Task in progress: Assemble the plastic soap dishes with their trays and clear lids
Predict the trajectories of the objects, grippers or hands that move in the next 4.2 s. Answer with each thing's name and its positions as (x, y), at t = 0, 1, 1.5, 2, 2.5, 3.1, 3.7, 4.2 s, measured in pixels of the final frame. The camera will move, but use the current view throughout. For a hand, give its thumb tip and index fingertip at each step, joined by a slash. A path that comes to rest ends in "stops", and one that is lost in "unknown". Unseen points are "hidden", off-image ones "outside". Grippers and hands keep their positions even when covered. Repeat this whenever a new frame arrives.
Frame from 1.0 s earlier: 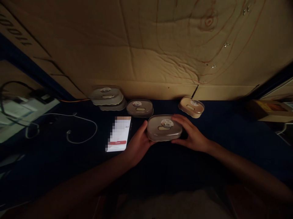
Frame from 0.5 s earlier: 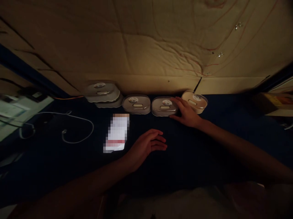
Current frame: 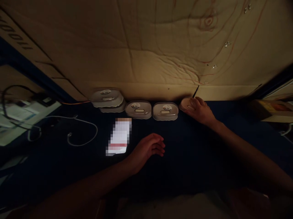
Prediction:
peach slotted soap tray: (186, 106) (171, 154) (167, 145) (169, 144) (173, 146) (177, 142) (177, 133) (180, 134)
clear lid of the peach dish: (189, 103) (179, 127) (185, 117) stops
cream base of the peach dish: hidden (171, 154) (167, 154) (169, 151) (172, 151) (175, 155) (179, 165) (174, 163)
left hand: (161, 139)/(163, 141) (157, 136)/(168, 142) (157, 133)/(166, 134) (169, 151)/(162, 128) (171, 153)/(160, 127) (170, 170)/(165, 137) (170, 187)/(172, 151) (158, 136)/(159, 136)
right hand: (184, 110)/(189, 99) (178, 137)/(176, 123) (175, 167)/(166, 140) (179, 161)/(169, 137) (180, 150)/(170, 139) (186, 145)/(179, 135) (181, 145)/(175, 131) (180, 184)/(165, 162)

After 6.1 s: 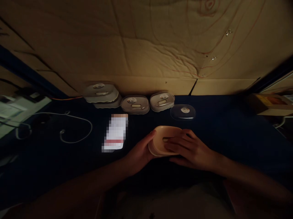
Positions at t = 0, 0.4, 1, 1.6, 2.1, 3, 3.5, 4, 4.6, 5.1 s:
clear lid of the peach dish: (183, 112) (183, 112) (181, 115) (172, 131) (169, 138) (167, 138) (167, 138) (167, 138) (172, 145) (170, 135)
cream base of the peach dish: (164, 148) (164, 144) (166, 140) (166, 140) (165, 141) (165, 141) (165, 141) (166, 141) (169, 139) (168, 136)
left hand: (157, 129)/(170, 133) (154, 129)/(164, 130) (153, 129)/(162, 130) (155, 128)/(164, 129) (156, 129)/(167, 130) (160, 135)/(165, 128) (158, 130)/(166, 127) (160, 133)/(165, 128) (164, 151)/(165, 130) (162, 134)/(160, 130)
right hand: (172, 157)/(165, 146) (172, 155)/(162, 144) (182, 124)/(180, 113) (177, 146)/(172, 127) (173, 158)/(166, 138) (172, 154)/(164, 140) (172, 157)/(165, 138) (171, 156)/(165, 137) (180, 150)/(178, 119) (181, 132)/(178, 114)

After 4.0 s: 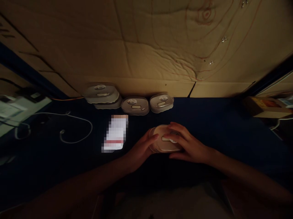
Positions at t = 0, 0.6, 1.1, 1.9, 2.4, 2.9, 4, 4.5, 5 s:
peach slotted soap tray: (164, 139) (169, 139) (167, 136) (185, 112) (192, 108) stops
clear lid of the peach dish: (167, 137) (171, 144) (169, 134) (186, 109) (193, 104) stops
gray slotted soap tray: (162, 103) (162, 103) (162, 103) (162, 103) (160, 104) (163, 128) (168, 142) stops
clear lid of a gray dish: (162, 100) (162, 100) (162, 100) (162, 100) (161, 100) (165, 126) (168, 115) (167, 117) (167, 117)
cream base of a gray dish: hidden hidden hidden hidden hidden hidden (167, 142) (168, 145) (168, 153)
left hand: (160, 134)/(164, 129) (163, 151)/(164, 131) (161, 135)/(159, 131) (156, 132)/(160, 135) (158, 133)/(160, 138) (150, 129)/(152, 132) (165, 154)/(163, 146) (167, 159)/(164, 131) (168, 158)/(159, 127)
right hand: (170, 156)/(165, 138) (178, 150)/(177, 120) (180, 133)/(177, 115) (189, 119)/(187, 108) (171, 113)/(166, 98) (164, 136)/(164, 124) (172, 137)/(166, 123) (172, 156)/(164, 136) (173, 151)/(164, 136)

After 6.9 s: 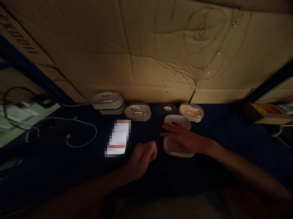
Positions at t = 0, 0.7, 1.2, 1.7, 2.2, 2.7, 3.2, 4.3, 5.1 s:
cream base of a gray dish: (179, 149) (181, 144) stops
gray slotted soap tray: (138, 113) (138, 112) (150, 127) (155, 134) (151, 133) (148, 119) (145, 126) (147, 124) (147, 124)
clear lid of a gray dish: (137, 109) (139, 109) (142, 104) (141, 111) stops
cream base of a gray dish: hidden hidden (150, 128) (156, 135) (156, 140) (165, 154) (167, 160) (138, 148) (141, 141)
left hand: (154, 141)/(151, 160) (153, 134)/(154, 147) (154, 132)/(154, 134) (160, 144)/(163, 130) (161, 142)/(159, 127) (167, 175)/(171, 154) (168, 191)/(175, 169) (176, 207)/(179, 198) (167, 147)/(161, 169)
right hand: (167, 151)/(160, 135) (138, 119)/(137, 103) (148, 116)/(144, 107) (143, 120)/(140, 105) (149, 140)/(141, 121) (145, 124)/(141, 111) (142, 135)/(137, 118) (135, 163)/(127, 143) (179, 156)/(178, 155)

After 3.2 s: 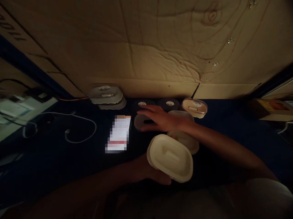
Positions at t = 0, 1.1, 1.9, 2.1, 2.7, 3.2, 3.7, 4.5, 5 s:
gray slotted soap tray: (182, 116) (182, 116) (182, 116) (182, 116) (179, 119) (172, 138) (170, 142) (172, 145) (174, 151)
cream base of a gray dish: (187, 142) (187, 142) (184, 139) (182, 138) (173, 149) (165, 155) (168, 148) (172, 145) (171, 141)
cream base of a gray dish: (170, 158) (139, 145) (143, 138) stops
left hand: (172, 190)/(178, 167) (179, 204)/(181, 195) (170, 144)/(163, 166) (167, 142)/(176, 152) (160, 135)/(169, 137) (154, 129)/(167, 132) (154, 127)/(168, 133) (156, 137)/(167, 135) (164, 152)/(167, 134)
right hand: (143, 131)/(137, 113) (137, 159)/(128, 139) (181, 152)/(180, 152) (182, 157)/(177, 151) (181, 128)/(177, 122) (184, 151)/(178, 143) (178, 157)/(172, 149) (185, 153)/(180, 134) (185, 137)/(176, 129)

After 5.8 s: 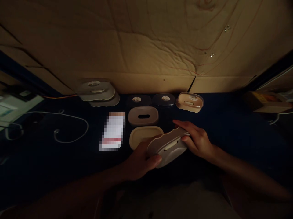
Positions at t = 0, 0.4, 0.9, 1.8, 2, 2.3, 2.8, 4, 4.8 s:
gray slotted soap tray: (168, 148) (166, 144) (170, 151) (165, 143) (165, 141) (164, 141) (163, 140) (175, 109) (175, 109)
clear lid of a gray dish: (163, 99) (163, 99) (166, 106) (168, 132) (168, 137) (167, 136) (166, 135) (176, 106) (176, 106)
cream base of a gray dish: (169, 146) (166, 143) (169, 150) (165, 142) (165, 141) (164, 139) (163, 139) hidden hidden
cream base of a gray dish: (143, 135) (143, 135) (143, 135) (143, 135) (143, 135) (143, 135) (143, 135) (143, 135) (167, 121)
left hand: (163, 154)/(168, 140) (155, 132)/(166, 133) (159, 134)/(168, 143) (149, 126)/(164, 128) (147, 126)/(163, 126) (146, 124)/(163, 125) (149, 126)/(161, 127) (166, 164)/(181, 164) (144, 123)/(166, 136)
right hand: (181, 136)/(173, 121) (182, 118)/(173, 111) (171, 117)/(169, 107) (178, 147)/(171, 120) (176, 159)/(168, 128) (173, 156)/(166, 128) (172, 156)/(165, 127) (170, 138)/(162, 126) (184, 128)/(175, 123)

